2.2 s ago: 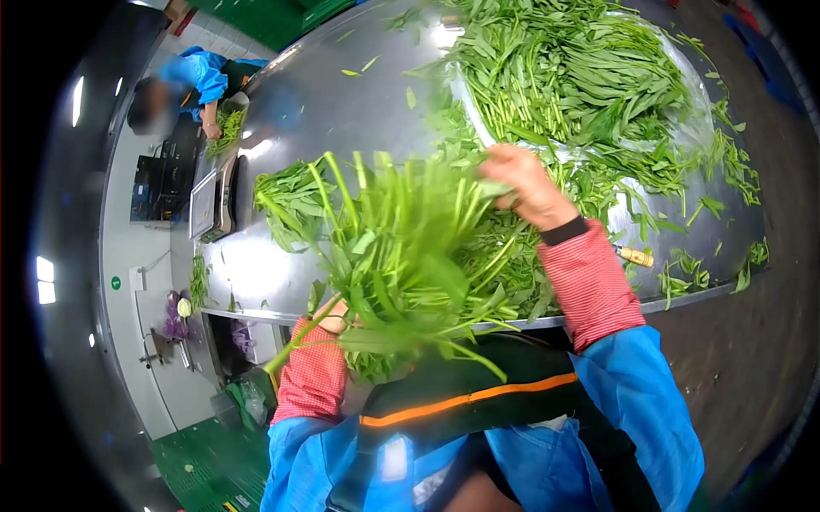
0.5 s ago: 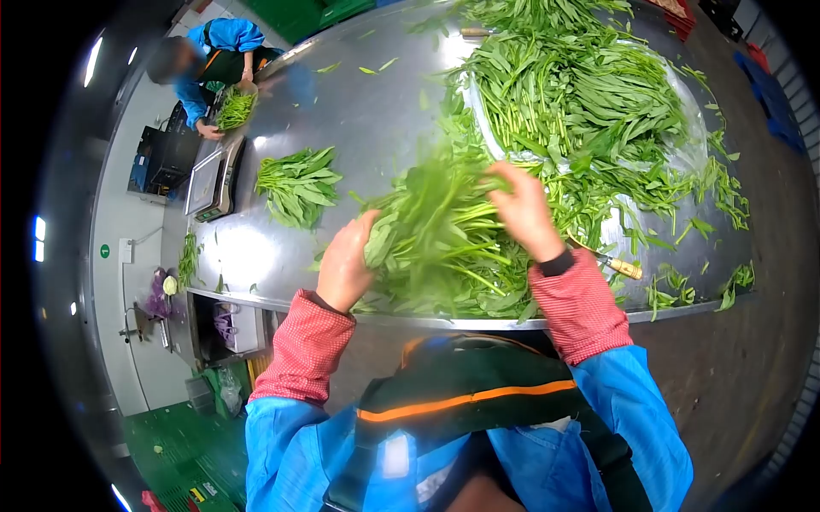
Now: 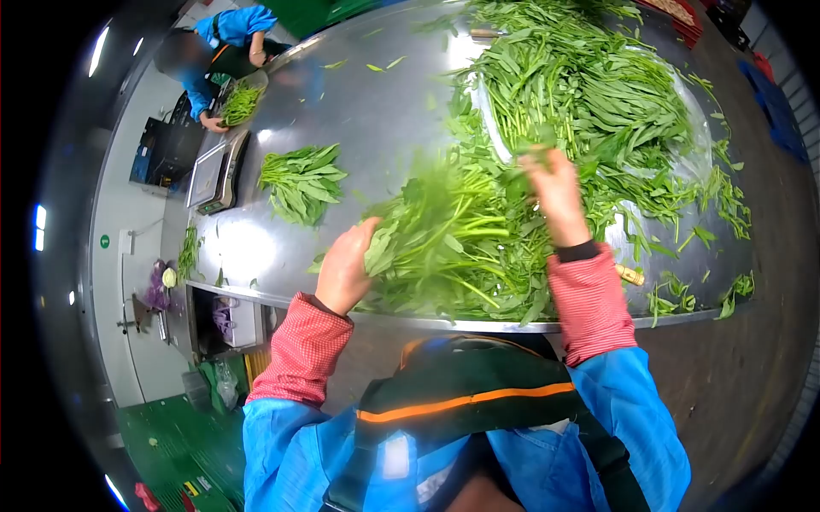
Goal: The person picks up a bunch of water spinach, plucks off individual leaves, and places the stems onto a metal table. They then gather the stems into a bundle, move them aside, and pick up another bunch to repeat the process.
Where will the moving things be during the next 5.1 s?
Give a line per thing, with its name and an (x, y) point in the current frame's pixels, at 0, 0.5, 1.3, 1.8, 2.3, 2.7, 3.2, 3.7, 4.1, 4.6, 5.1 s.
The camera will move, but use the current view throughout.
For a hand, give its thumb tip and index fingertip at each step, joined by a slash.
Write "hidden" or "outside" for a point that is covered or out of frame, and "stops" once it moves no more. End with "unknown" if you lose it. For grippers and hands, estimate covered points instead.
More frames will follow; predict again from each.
large bunch of water spinach: (425, 237) (414, 244) (407, 238) (401, 229) (403, 238) (390, 233) (398, 234) (383, 250) hidden hidden hidden
left hand: (366, 259)/(379, 221) (382, 245)/(402, 224) (370, 237)/(399, 209) (370, 244)/(371, 213) (379, 257)/(376, 220) (379, 265)/(382, 234) (393, 268)/(394, 236) (374, 279)/(378, 244) unknown
right hand: (519, 168)/(519, 151) (486, 219)/(477, 197) (468, 238)/(456, 208) (515, 197)/(520, 174) (501, 174)/(497, 168) (477, 198)/(467, 173) (446, 206)/(469, 200) (547, 145)/(538, 156) (538, 139)/(535, 136) (521, 140)/(517, 135) (504, 145)/(496, 138)

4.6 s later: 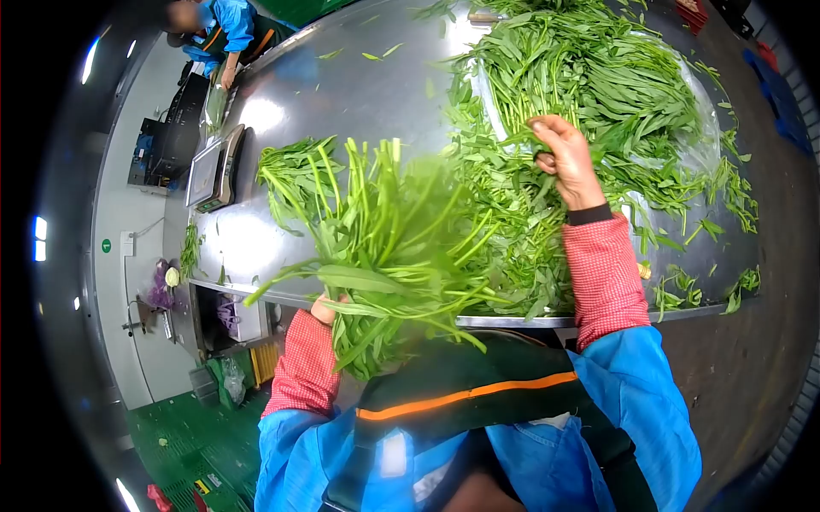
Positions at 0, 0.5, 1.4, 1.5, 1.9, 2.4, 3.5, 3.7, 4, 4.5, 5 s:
large bunch of water spinach: hidden hidden (374, 243) (379, 243) (372, 256) (373, 256) (358, 244) (368, 242) (353, 242) (354, 241) (361, 239)
right hand: (525, 131)/(520, 125) (506, 137)/(498, 129) (524, 198)/(530, 166) (488, 209)/(486, 170) (521, 144)/(509, 144) (503, 162)/(507, 179) (501, 222)/(495, 223) (458, 242)/(457, 249) (516, 205)/(512, 215) (480, 189)/(477, 204) (527, 166)/(521, 150)

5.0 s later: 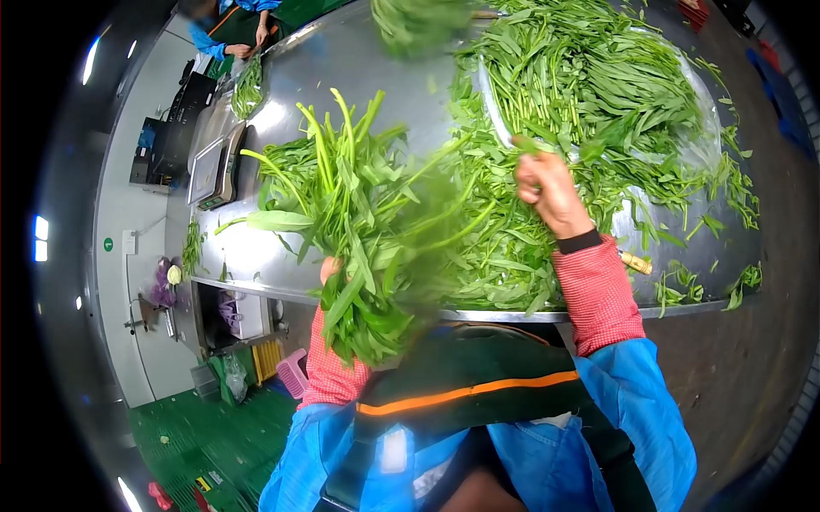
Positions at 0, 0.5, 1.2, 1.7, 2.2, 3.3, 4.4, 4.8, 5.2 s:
large bunch of water spinach: (361, 233) (352, 232) (352, 222) (336, 230) (339, 226) (366, 235) (361, 225) (382, 214) (388, 202)
left hand: (331, 257)/(361, 231) (329, 261)/(348, 235) (320, 247)/(341, 230) (354, 259)/(331, 248) (340, 260)/(322, 252) (351, 275)/(360, 246) (362, 261)/(364, 225) (379, 244)/(378, 214) (373, 234)/(369, 203)
right hand: (526, 159)/(520, 144) (496, 198)/(492, 193) (475, 230)/(473, 237) (469, 213)/(475, 224) (470, 188)/(471, 191) (511, 173)/(519, 195) (514, 178)/(510, 184) (504, 187)/(498, 191) (453, 196)/(454, 172)

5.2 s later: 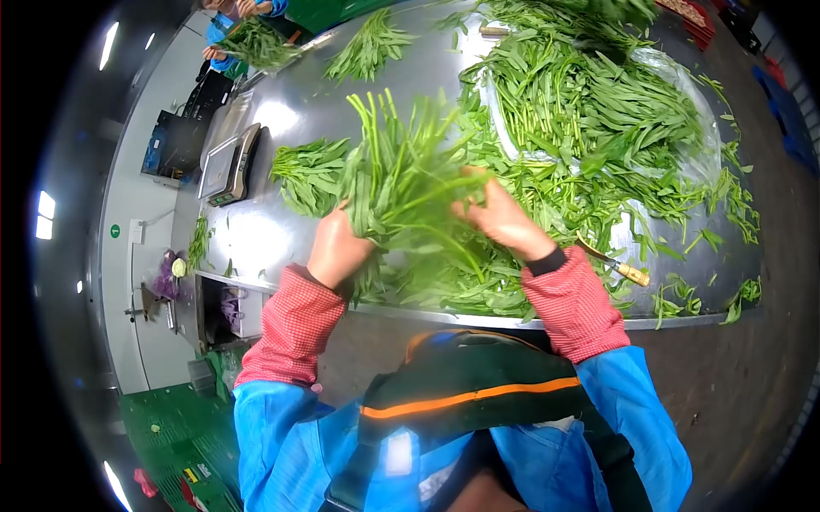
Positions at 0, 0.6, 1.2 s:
large bunch of water spinach: (395, 202) (377, 199) (365, 209)
left hand: (379, 232)/(377, 203) (366, 223)/(359, 206) (367, 232)/(368, 214)
right hand: (456, 199)/(458, 177) (469, 217)/(466, 193) (532, 204)/(531, 203)

